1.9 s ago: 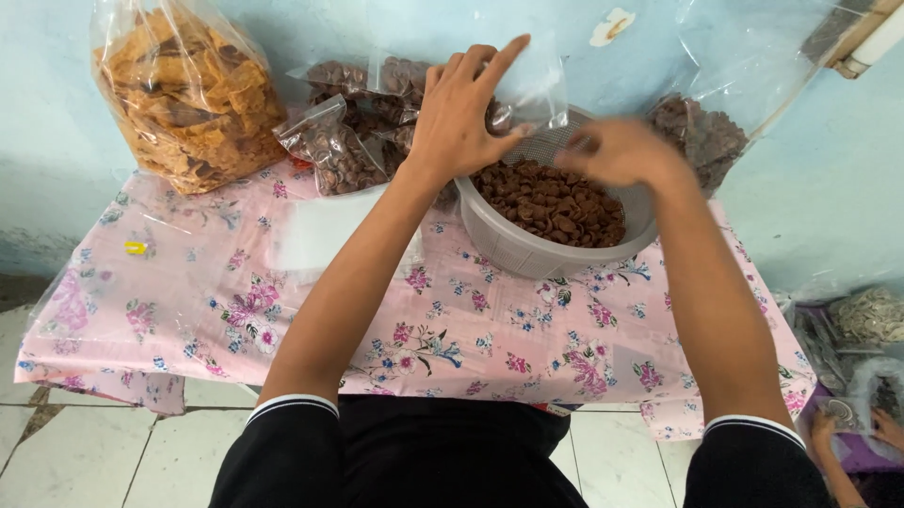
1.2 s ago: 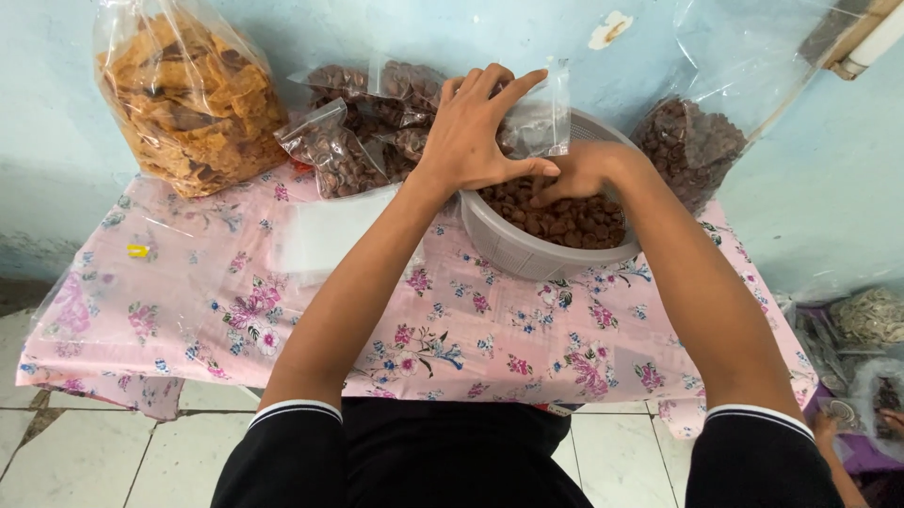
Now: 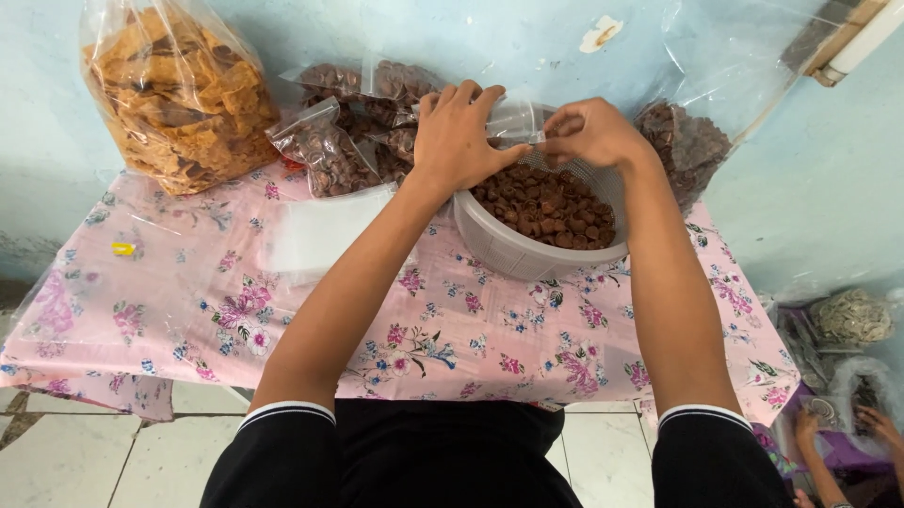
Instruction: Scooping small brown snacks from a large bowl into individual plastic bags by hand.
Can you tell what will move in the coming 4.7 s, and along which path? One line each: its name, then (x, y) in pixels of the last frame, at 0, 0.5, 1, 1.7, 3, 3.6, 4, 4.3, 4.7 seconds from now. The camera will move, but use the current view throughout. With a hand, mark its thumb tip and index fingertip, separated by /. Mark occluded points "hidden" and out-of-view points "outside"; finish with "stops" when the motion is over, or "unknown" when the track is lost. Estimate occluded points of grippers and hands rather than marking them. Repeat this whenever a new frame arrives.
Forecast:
right hand: (539, 149)/(543, 138) (538, 100)/(543, 97) (538, 103)/(539, 94) (535, 107)/(536, 105) (536, 181)/(548, 168) (528, 192)/(539, 185) (534, 166)/(539, 180) (534, 181)/(529, 171) (522, 190)/(524, 172)

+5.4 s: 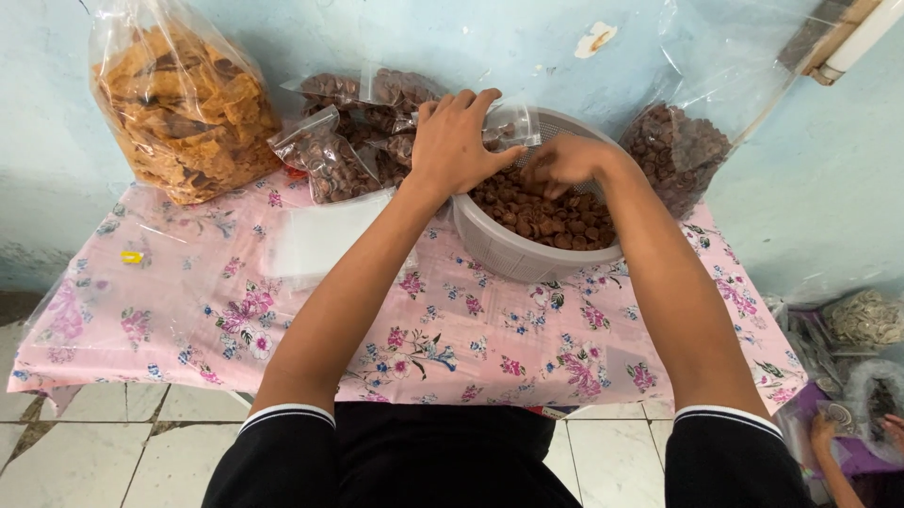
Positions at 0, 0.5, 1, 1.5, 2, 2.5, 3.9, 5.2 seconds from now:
right hand: (531, 178)/(523, 178) (540, 120)/(536, 123) (543, 109)/(536, 94) (533, 117)/(536, 102) (527, 123)/(526, 110) (541, 101)/(526, 118) (521, 203)/(512, 191) (510, 198)/(504, 185)

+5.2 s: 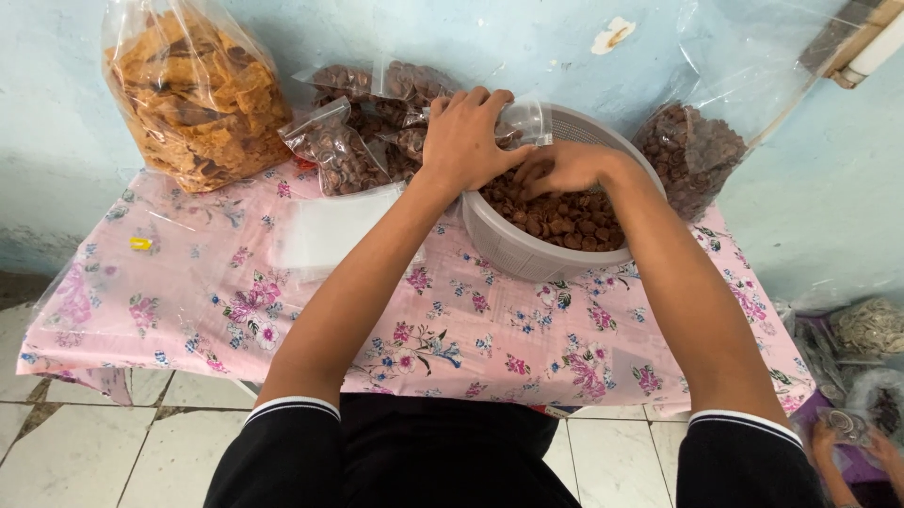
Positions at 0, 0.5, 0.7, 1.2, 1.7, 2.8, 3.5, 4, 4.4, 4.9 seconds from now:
right hand: (520, 195)/(515, 182) (518, 200)/(517, 193) (524, 196)/(518, 186) (533, 165)/(528, 164) (558, 127)/(547, 122) (541, 116)/(547, 111) (556, 89)/(530, 121) (533, 180)/(539, 158) (522, 199)/(532, 188) (530, 205)/(526, 198)

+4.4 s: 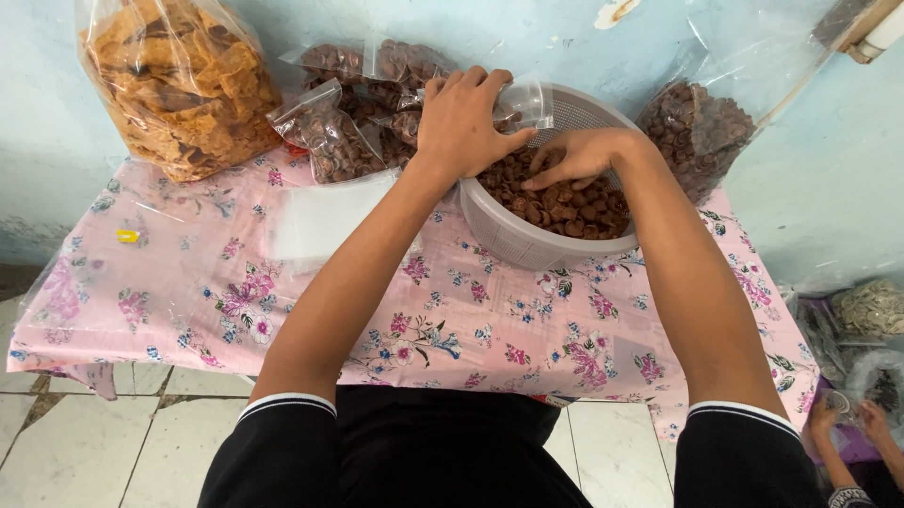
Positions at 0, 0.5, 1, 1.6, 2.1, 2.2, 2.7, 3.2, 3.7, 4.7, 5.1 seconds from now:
right hand: (521, 184)/(532, 172) (530, 190)/(526, 183) (549, 157)/(540, 159) (532, 182)/(533, 166) (541, 175)/(537, 166) (539, 173)/(536, 171) (537, 156)/(537, 162) (549, 119)/(541, 113) (550, 85)/(546, 88) (525, 168)/(526, 171) (535, 163)/(537, 171)

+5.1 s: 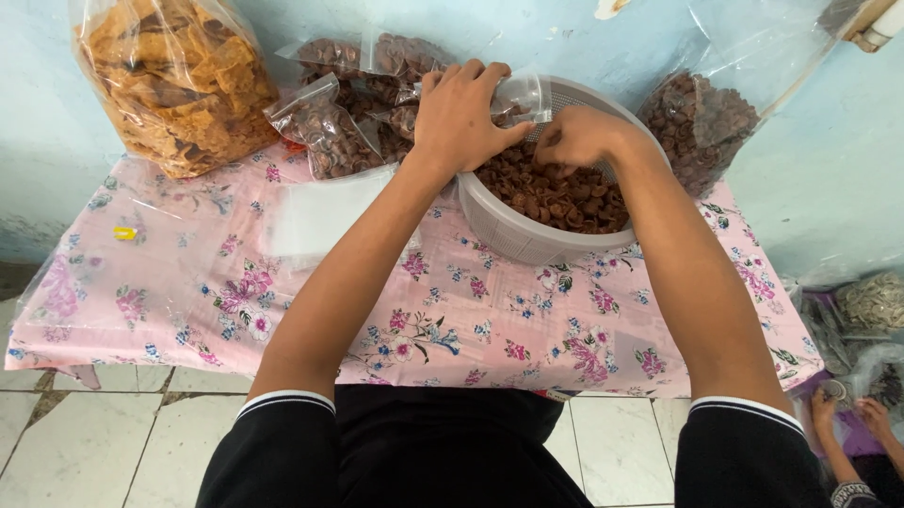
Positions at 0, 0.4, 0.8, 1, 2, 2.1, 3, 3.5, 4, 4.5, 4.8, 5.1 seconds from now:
right hand: (535, 158)/(537, 165) (533, 147)/(545, 153) (546, 140)/(540, 139) (541, 115)/(539, 112) (539, 97)/(538, 76) (540, 95)/(541, 78) (522, 180)/(523, 156) (520, 177)/(522, 174) (531, 157)/(534, 155) (541, 153)/(534, 148) (538, 172)/(521, 163) (536, 176)/(528, 167)

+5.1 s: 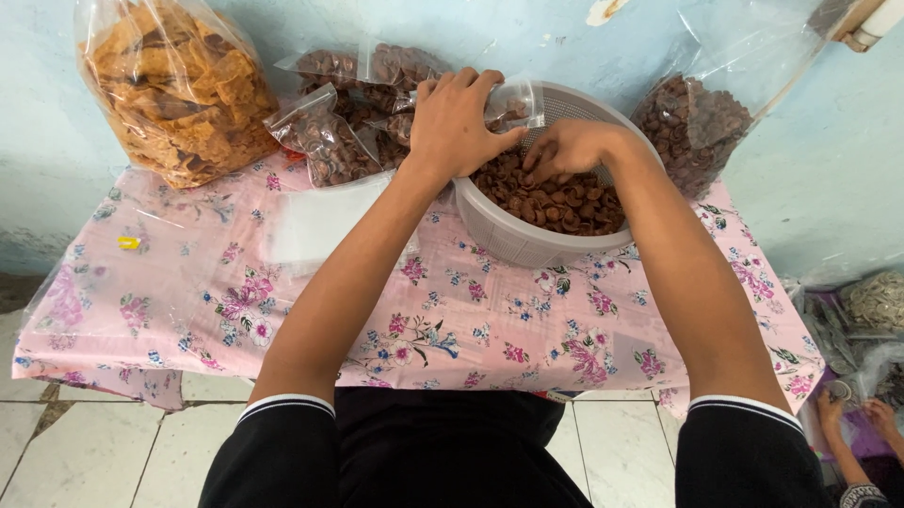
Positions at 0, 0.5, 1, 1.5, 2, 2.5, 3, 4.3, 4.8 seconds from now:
right hand: (531, 179)/(524, 171) (529, 162)/(520, 149) (532, 149)/(529, 147) (531, 143)/(527, 133) (541, 84)/(544, 75) (534, 93)/(532, 79) (533, 96)/(531, 79) (531, 97)/(538, 91) (532, 99)/(533, 86)

